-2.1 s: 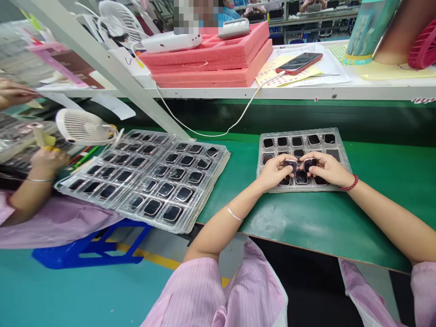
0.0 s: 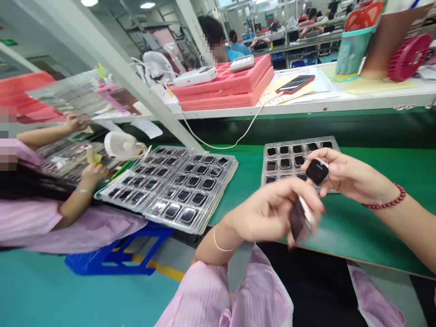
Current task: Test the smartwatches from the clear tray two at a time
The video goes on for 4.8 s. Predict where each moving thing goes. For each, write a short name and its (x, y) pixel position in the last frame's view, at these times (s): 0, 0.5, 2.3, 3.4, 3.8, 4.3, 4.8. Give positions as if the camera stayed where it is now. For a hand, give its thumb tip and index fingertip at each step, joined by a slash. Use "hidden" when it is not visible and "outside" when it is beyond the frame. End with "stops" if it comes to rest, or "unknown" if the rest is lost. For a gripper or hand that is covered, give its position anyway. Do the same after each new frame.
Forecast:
pink smartwatch with black screen: (301, 219) (290, 166) (266, 171) (294, 164) (290, 162) (289, 164) (296, 163)
pink smartwatch with black screen: (317, 172) (367, 287) (380, 176) (317, 160) (312, 158) (309, 162) (309, 163)
left hand: (294, 240)/(312, 211) (294, 173)/(293, 160) (251, 191)/(273, 163) (298, 172)/(294, 160) (295, 168)/(292, 155) (294, 171)/(293, 159) (292, 165)/(295, 153)

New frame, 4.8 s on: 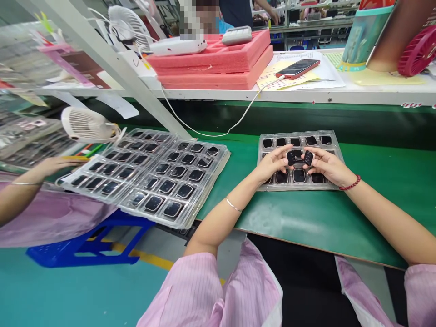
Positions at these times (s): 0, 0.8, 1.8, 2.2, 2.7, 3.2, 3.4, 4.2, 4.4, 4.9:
pink smartwatch with black screen: (294, 157) (291, 162) (289, 158) (287, 162) (287, 161) (292, 156) (312, 147) (313, 154) stops
pink smartwatch with black screen: (308, 158) (306, 163) (306, 162) (308, 166) (330, 146) (330, 145) (334, 146) (331, 155) stops
pink smartwatch with black screen: hidden hidden hidden hidden hidden (268, 178) (268, 178) (267, 176) (274, 166) (283, 160)
pink smartwatch with black screen: (282, 176) (282, 176) (282, 176) (282, 176) (282, 176) (282, 176) (282, 176) (282, 175) (289, 167) (310, 160)
left hand: (290, 160)/(293, 146) (291, 163)/(292, 152) (292, 163)/(292, 152) (290, 168)/(293, 154) (293, 166)/(292, 155) (300, 155)/(299, 152) (312, 149)/(314, 148) (265, 180)/(264, 174) (277, 167)/(278, 163) (290, 160)/(291, 155)
right hand: (309, 161)/(303, 149) (306, 166)/(300, 156) (304, 168)/(299, 155) (306, 173)/(299, 160) (327, 152)/(326, 140) (329, 150)/(325, 139) (333, 145)/(327, 142) (283, 177)/(284, 175) (289, 170)/(293, 167) (303, 161)/(299, 154)

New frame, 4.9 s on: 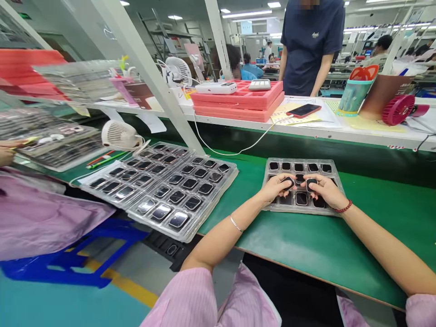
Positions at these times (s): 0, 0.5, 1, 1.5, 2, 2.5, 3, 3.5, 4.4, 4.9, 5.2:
pink smartwatch with black screen: (287, 183) (291, 180) (294, 184) (292, 184) stops
left hand: (294, 183)/(294, 179) (291, 179)/(294, 174) (294, 183)/(297, 177) (292, 192)/(297, 180) (294, 185)/(297, 185) (297, 189)/(297, 185) (296, 189)/(296, 186) (295, 190)/(296, 186) (292, 193)/(295, 183) (295, 185)/(295, 184) (295, 189)/(296, 181)
right hand: (305, 185)/(302, 178) (309, 183)/(303, 175) (307, 188)/(300, 178) (308, 189)/(302, 176) (304, 188)/(300, 186) (301, 189)/(299, 185) (301, 189)/(299, 185) (301, 189)/(299, 186) (303, 195)/(300, 185) (304, 187)/(300, 186) (302, 193)/(300, 183)

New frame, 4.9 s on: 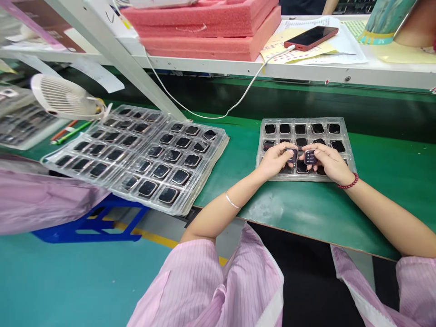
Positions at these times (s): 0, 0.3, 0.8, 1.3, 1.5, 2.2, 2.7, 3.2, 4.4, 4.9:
left hand: (296, 152)/(297, 150) (297, 155)/(297, 146) (292, 161)/(297, 147) (293, 156)/(297, 151) (294, 156)/(297, 152) (295, 156)/(298, 153) (294, 158)/(296, 149) (293, 158)/(295, 148) (291, 161)/(296, 147) (288, 163)/(296, 147)
right hand: (308, 153)/(303, 152) (305, 160)/(303, 148) (308, 163)/(303, 148) (306, 160)/(301, 152) (306, 160)/(301, 152) (306, 160)/(301, 152) (307, 162)/(301, 149) stops

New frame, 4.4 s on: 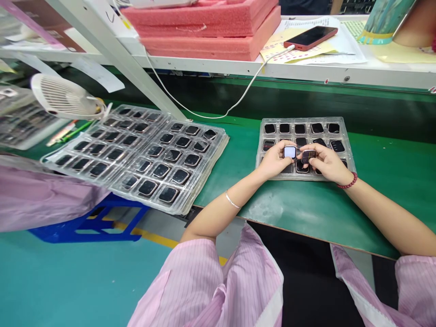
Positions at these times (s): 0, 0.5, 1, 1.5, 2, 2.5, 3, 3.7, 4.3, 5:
left hand: (291, 161)/(295, 147) (288, 162)/(296, 147) (290, 161)/(296, 148) (293, 159)/(296, 148) (292, 160)/(296, 148) (295, 158)/(296, 148) (294, 159)/(296, 148) (300, 153)/(296, 153) (296, 151)/(297, 151) (293, 160)/(297, 147)

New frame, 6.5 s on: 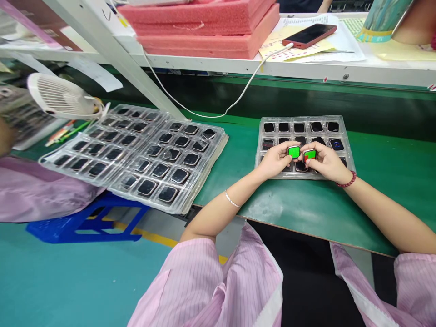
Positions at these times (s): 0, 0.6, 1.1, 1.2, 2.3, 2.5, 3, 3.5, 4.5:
pink smartwatch with black screen: (294, 152) (292, 151) (290, 149) (289, 149) (288, 149) (285, 144) (283, 139) (290, 146) (292, 153)
pink smartwatch with black screen: (310, 156) (310, 157) (308, 153) (308, 153) (308, 153) (311, 148) (322, 138) (312, 149) (313, 154)
left hand: (295, 159)/(301, 145) (291, 161)/(300, 144) (289, 160)/(296, 142) (289, 160)/(295, 142) (292, 159)/(294, 139) (293, 157)/(290, 135) (276, 133)/(296, 142) (292, 159)/(293, 138) (294, 159)/(299, 146)
right hand: (302, 162)/(301, 154) (304, 162)/(301, 153) (307, 163)/(300, 149) (307, 163)/(300, 149) (304, 163)/(300, 144) (305, 160)/(306, 138) (330, 133)/(309, 142) (306, 160)/(307, 142) (307, 161)/(304, 151)

